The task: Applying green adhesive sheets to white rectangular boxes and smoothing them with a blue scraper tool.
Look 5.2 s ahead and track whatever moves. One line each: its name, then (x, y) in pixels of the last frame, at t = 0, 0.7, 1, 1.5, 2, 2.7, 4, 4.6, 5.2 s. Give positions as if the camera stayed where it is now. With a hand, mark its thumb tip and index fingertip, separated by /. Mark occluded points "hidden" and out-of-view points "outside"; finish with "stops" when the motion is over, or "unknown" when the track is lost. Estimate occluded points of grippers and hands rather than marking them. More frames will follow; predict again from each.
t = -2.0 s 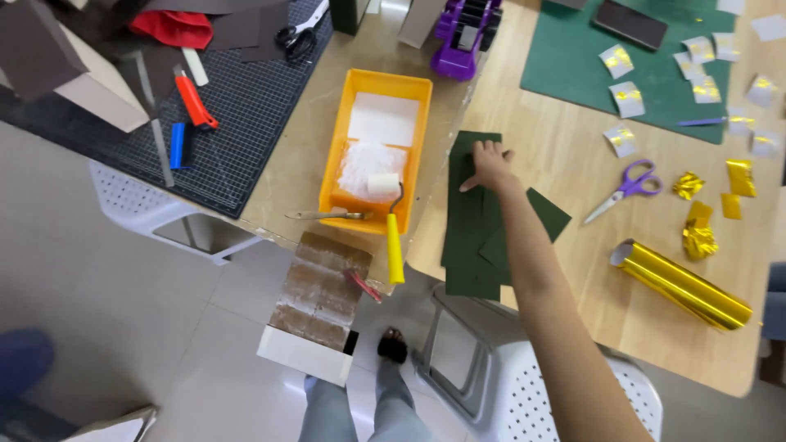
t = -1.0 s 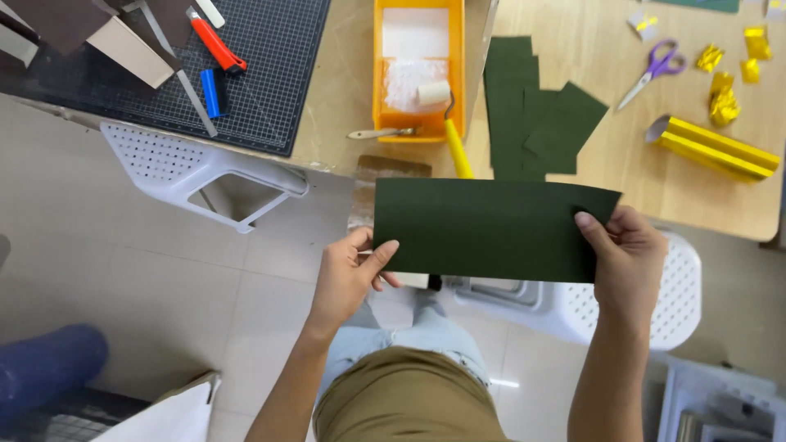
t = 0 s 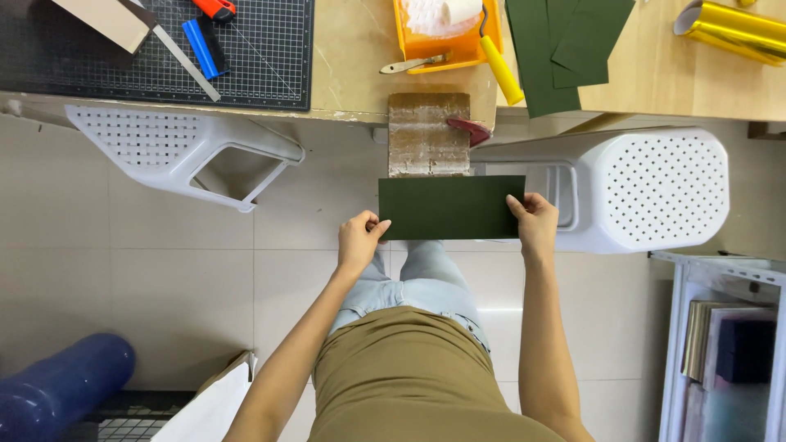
dark green adhesive sheet: (451, 207) (448, 204) (447, 204) (449, 208) (446, 206) (445, 206) (444, 203) (433, 199) (445, 184)
blue scraper: (204, 48) (204, 48) (204, 48) (204, 48) (204, 48) (204, 48) (204, 48) (204, 48) (252, 50)
left hand: (392, 223)/(383, 228) (389, 218)/(379, 222) (394, 226)/(389, 234) (394, 225)/(389, 236) (393, 225)/(387, 235) (392, 225)/(387, 235) (427, 235)/(423, 187) (360, 163)/(353, 121) (265, 64)/(256, 40)
right hand: (506, 197)/(511, 198) (509, 190)/(520, 190) (478, 222)/(466, 236) (468, 222)/(470, 227) (466, 222)/(471, 228) (494, 223)/(532, 232) (444, 234)/(453, 189) (446, 233)/(449, 187) (358, 194)/(365, 171)

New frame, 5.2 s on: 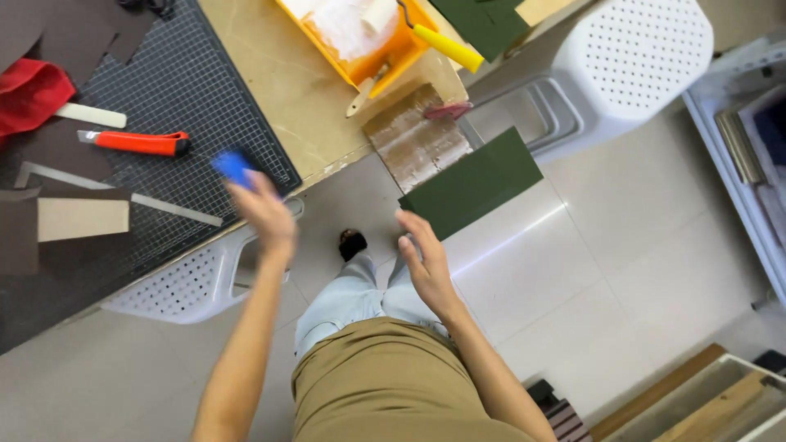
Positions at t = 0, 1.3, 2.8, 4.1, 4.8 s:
blue scraper: (235, 169) (492, 170) (472, 186) (438, 191) (490, 169)
left hand: (253, 174)/(232, 159) (421, 227)/(416, 225) stops
right hand: (403, 238)/(395, 215) (490, 176)/(503, 154) (469, 195)/(476, 167) (452, 190)/(443, 184) (489, 173)/(506, 146)

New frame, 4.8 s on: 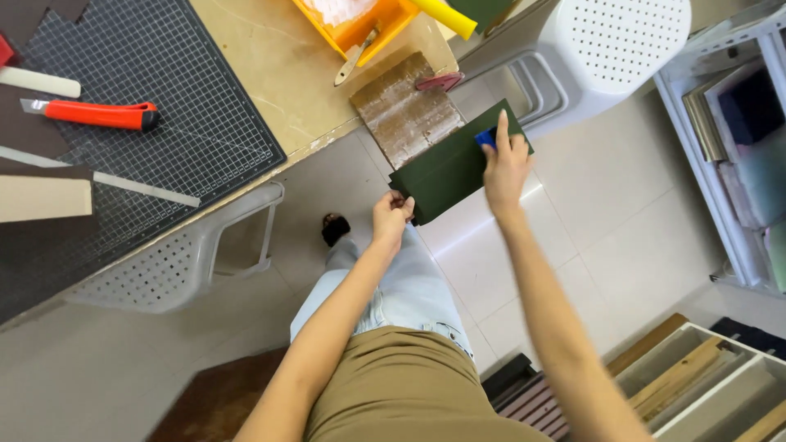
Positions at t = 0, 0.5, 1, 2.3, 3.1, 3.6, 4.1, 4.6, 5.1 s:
blue scraper: (486, 139) (406, 188) (412, 202) (474, 159) (459, 190) (423, 194) (430, 197) (505, 142) (534, 165)
left hand: (412, 198)/(408, 198) (413, 197)/(409, 199) (414, 198)/(409, 196) (415, 199)/(411, 197) (418, 198)/(411, 197) (416, 203)/(409, 201) (409, 194)/(410, 199) (421, 205)/(413, 189) (414, 201)/(382, 175)
right hand: (485, 144)/(503, 114) (414, 190)/(410, 172) (429, 197)/(410, 190) (476, 165)/(491, 143) (454, 196)/(474, 180) (431, 196)/(416, 186) (436, 202)/(431, 190) (501, 146)/(522, 127) (526, 165)/(555, 149)

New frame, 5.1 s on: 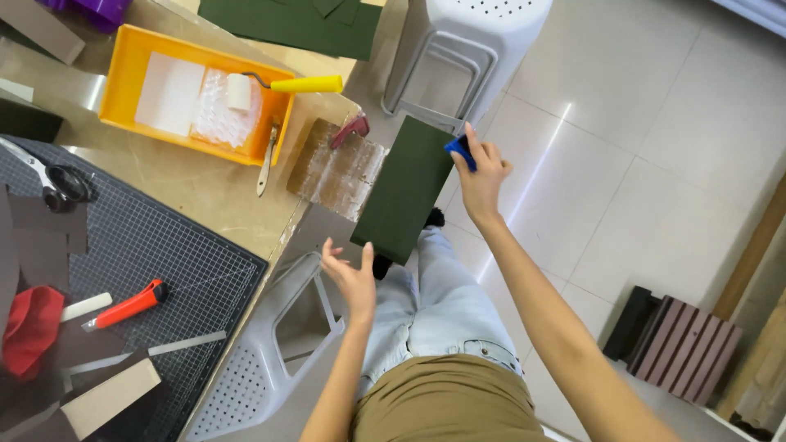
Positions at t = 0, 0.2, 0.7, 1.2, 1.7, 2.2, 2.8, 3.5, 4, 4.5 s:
dark green adhesive sheet: (405, 187) (405, 181) (398, 201) (395, 201) (398, 190) (408, 203) (411, 184) (404, 188) (405, 187) (411, 179)
blue scraper: (461, 150) (448, 166) (431, 165) (413, 163) (395, 162) (404, 152) (378, 190) (386, 246) (426, 150) (373, 237)
left hand: (368, 247)/(329, 241) (419, 206)/(427, 179) (411, 197)/(405, 155) (413, 199)/(409, 157) (407, 173)/(418, 181) (404, 162)/(405, 127) (374, 202)/(382, 168) (391, 262)/(382, 239) (386, 235)/(378, 223) (394, 235)/(383, 224)
right hand: (455, 152)/(468, 126) (446, 173)/(445, 148) (406, 151)/(397, 150) (432, 165)/(419, 164) (419, 198)/(403, 169) (430, 230)/(417, 194) (426, 231)/(417, 194) (381, 253)/(369, 224) (429, 158)/(431, 129) (386, 244)/(369, 230)

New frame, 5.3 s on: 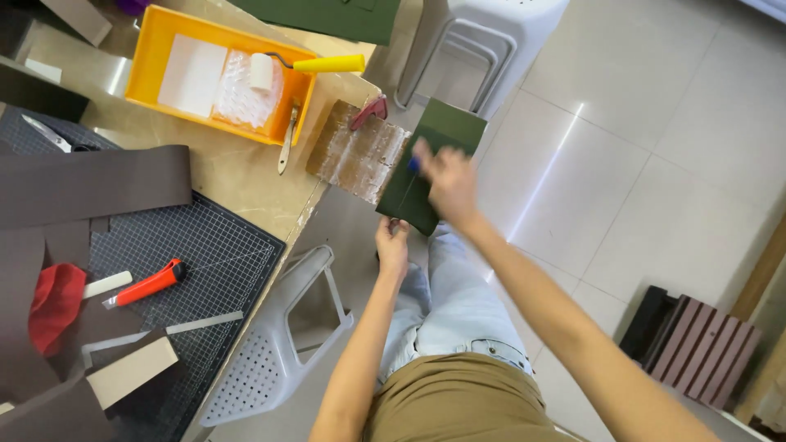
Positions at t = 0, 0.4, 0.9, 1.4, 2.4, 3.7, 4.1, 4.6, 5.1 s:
dark green adhesive sheet: (427, 168) (425, 163) (431, 157) (432, 155) (420, 165) (194, 229) (79, 439) (152, 403) (213, 329)
white rectangular box with green lining: hidden hidden hidden hidden hidden (161, 270) outside (143, 435) (205, 348)
blue scraper: (416, 162) (446, 144) (459, 150) (432, 209) (447, 129) hidden (207, 214) (223, 203) (223, 203)
red utility knife: (147, 285) (147, 285) (147, 285) (147, 285) (147, 285) (147, 285) (142, 281) (134, 275) (55, 237)
L-shaped metal ruler: (171, 329) (171, 329) (171, 329) (171, 329) (171, 329) (171, 329) (140, 327) (99, 325) (57, 263)
left hand: (406, 216)/(399, 207) (406, 213)/(396, 201) (403, 211)/(391, 196) (404, 209)/(396, 196) (401, 219)/(384, 200) (244, 366)/(225, 348) outside outside (248, 386)/(252, 385)
right hand: (430, 165)/(418, 144) (456, 148)/(456, 123) (460, 153)/(473, 128) (432, 211)/(447, 193) (449, 127)/(436, 113) (432, 66)/(422, 13) (205, 240)/(179, 216) (159, 279)/(131, 284) (76, 275)/(88, 266)

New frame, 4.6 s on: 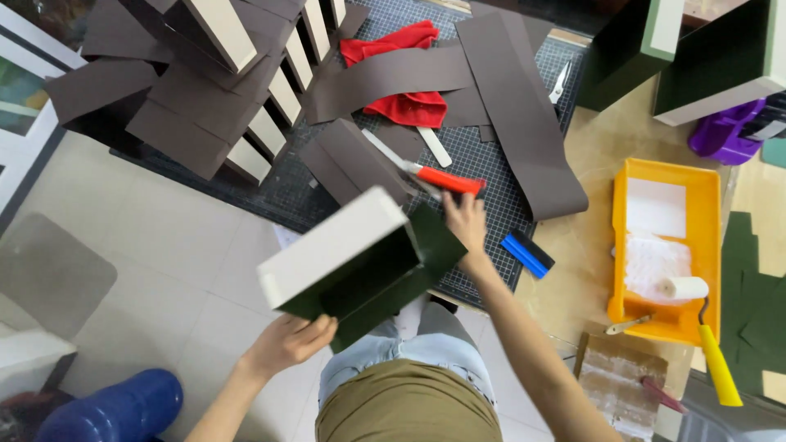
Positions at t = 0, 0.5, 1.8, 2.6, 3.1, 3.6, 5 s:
dark green adhesive sheet: (399, 285) (428, 285) (372, 279) (392, 259) (434, 252) (440, 229) (457, 222)
white rectangular box with green lining: (344, 258) (395, 263) (318, 295) (385, 226) (380, 232) (384, 224) (396, 222)
red utility knife: (445, 179) (493, 134) stops
L-shaped metal ruler: (399, 160) (476, 143) hidden (497, 170) (497, 170) (493, 174) (447, 182)
cream box with dark brown sheet: (350, 166) (350, 166) outside hidden hidden hidden hidden
left hand: (327, 323)/(331, 325) (369, 317)/(369, 320) (325, 349)/(335, 334) (343, 259)/(356, 248) (425, 259)/(431, 245) (414, 240)/(433, 220) (461, 228)/(444, 219)
right hand: (453, 210)/(448, 190) (474, 166)/(477, 168) outside (420, 240)/(426, 201) (508, 222)/(508, 218) (498, 208)/(501, 198) (449, 275)/(451, 248)

